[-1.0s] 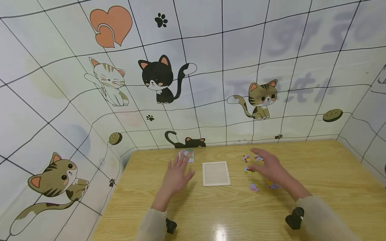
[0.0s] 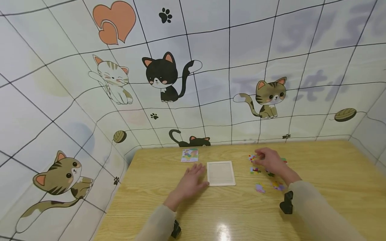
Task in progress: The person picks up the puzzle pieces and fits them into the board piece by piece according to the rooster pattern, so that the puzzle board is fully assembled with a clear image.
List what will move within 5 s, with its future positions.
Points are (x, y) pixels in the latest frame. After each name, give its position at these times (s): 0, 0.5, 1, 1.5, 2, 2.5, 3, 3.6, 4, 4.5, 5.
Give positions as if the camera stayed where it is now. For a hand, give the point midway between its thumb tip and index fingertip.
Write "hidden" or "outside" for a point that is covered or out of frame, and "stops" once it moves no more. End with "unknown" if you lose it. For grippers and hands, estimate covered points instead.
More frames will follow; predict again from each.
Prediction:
lilac, red and yellow puzzle piece: (252, 158) (251, 158) (252, 158) (251, 157) (247, 159) (231, 165) (220, 165) (214, 166) stops
right hand: (256, 157) (255, 157) (254, 159) (253, 159) (249, 158) (233, 162) (223, 163) (217, 164) (216, 166) (216, 166) (215, 169)

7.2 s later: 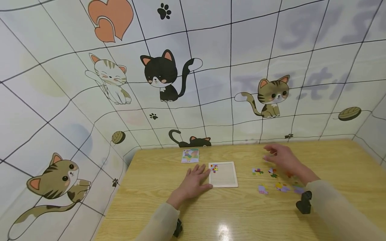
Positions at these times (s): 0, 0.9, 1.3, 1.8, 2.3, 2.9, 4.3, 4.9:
blue and green puzzle piece: hidden (268, 158) (268, 157) (254, 157) (236, 159) (222, 165) stops
right hand: (266, 153) (269, 159) (269, 158) (254, 156) (237, 159) (224, 164) (224, 166) (222, 168)

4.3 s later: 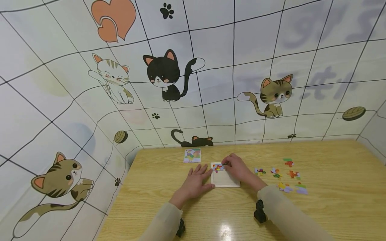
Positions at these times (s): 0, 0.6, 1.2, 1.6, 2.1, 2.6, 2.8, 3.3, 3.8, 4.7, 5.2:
green and red puzzle piece: (288, 162) (288, 162) (288, 162) (288, 162) (288, 162) (288, 162) (288, 162) (288, 162) (288, 162) (289, 161) (282, 158)
right hand: (226, 166) (224, 167) (224, 168) (224, 168) (242, 160) (266, 157) (274, 155) (291, 155) (290, 159) (290, 162) (283, 158)

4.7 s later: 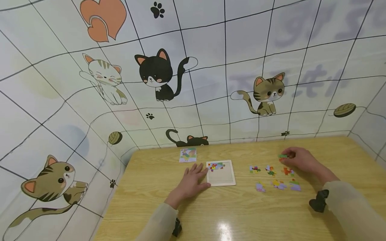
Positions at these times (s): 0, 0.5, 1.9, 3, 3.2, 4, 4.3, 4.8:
green and red puzzle piece: (283, 158) (275, 155) (228, 165) stops
right hand: (284, 159) (277, 155) (229, 163) (228, 164) (228, 164) (228, 167) (228, 167) (240, 162)

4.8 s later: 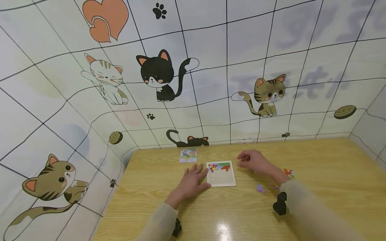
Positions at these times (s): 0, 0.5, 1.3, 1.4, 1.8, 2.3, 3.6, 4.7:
blue, magenta and green puzzle piece: hidden (255, 169) (255, 169) (255, 169) (253, 168) (234, 169) (214, 172) (213, 173)
right hand: (240, 163) (257, 166) (258, 171) (258, 171) (256, 170) (238, 168) (218, 173) (218, 173)

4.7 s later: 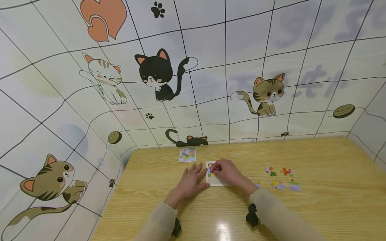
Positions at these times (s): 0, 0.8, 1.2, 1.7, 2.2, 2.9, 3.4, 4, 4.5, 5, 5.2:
right hand: (217, 172) (215, 173) (214, 173) (214, 174) (213, 174) (228, 164) (259, 160) (271, 168) (272, 172) (272, 172) (274, 169)

